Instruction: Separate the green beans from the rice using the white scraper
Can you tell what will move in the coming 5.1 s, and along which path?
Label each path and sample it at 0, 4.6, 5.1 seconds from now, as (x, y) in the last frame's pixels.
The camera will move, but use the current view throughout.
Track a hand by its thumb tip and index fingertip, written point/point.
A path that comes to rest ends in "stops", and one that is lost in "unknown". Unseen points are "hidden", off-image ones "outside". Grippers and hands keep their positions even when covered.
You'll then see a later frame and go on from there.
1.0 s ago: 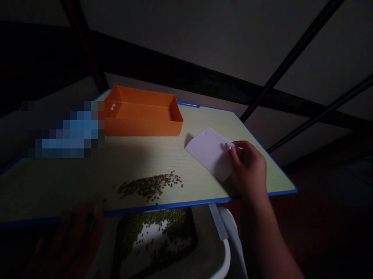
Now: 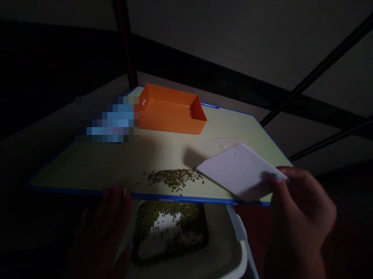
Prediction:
white plastic scraper: (242, 170) (221, 184) (211, 184)
right hand: (268, 177)/(266, 176) (243, 174)/(243, 174) (233, 175)/(233, 176)

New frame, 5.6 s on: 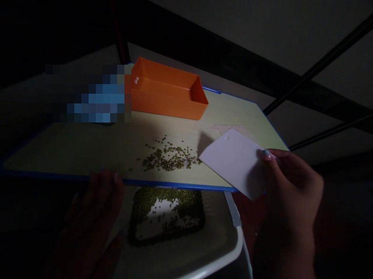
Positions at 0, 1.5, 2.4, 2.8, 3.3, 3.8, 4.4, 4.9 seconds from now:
white plastic scraper: (236, 162) (231, 175) (234, 175) (231, 172) (231, 174) (232, 177) (228, 176) (226, 177)
left hand: (118, 229)/(122, 187) (115, 233)/(125, 184) (112, 236)/(122, 187) (109, 234)/(121, 186) (117, 240)/(119, 188) (113, 234)/(123, 185) stops
right hand: (262, 155)/(261, 157) (257, 163)/(258, 165) (259, 163)/(259, 166) (255, 160)/(255, 166) (255, 162)/(256, 167) (257, 163)/(258, 168) (252, 161)/(255, 166) (252, 164)/(252, 168)

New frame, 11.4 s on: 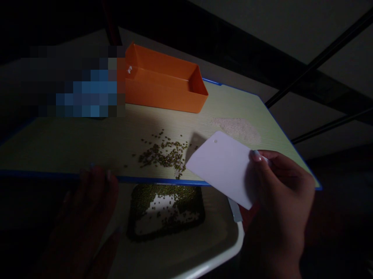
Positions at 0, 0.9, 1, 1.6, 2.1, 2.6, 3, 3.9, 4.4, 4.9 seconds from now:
white plastic scraper: (224, 167) (223, 172) (223, 172) (222, 174) (222, 175) (220, 175) (220, 172) (217, 172) (216, 171) (214, 169)
right hand: (252, 157)/(251, 158) (250, 160)/(247, 162) (249, 161)/(247, 162) (247, 162)/(245, 163) (248, 162)/(246, 164) (247, 162)/(244, 164) (246, 160)/(244, 162) (245, 159)/(243, 161) (243, 158)/(241, 161) (241, 157)/(239, 159)

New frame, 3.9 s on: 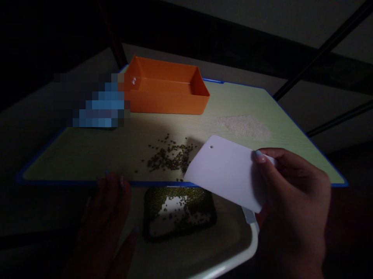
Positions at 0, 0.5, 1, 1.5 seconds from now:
left hand: (131, 225)/(127, 186) (132, 235)/(128, 194) (131, 238)/(126, 195) (130, 238)/(124, 197)

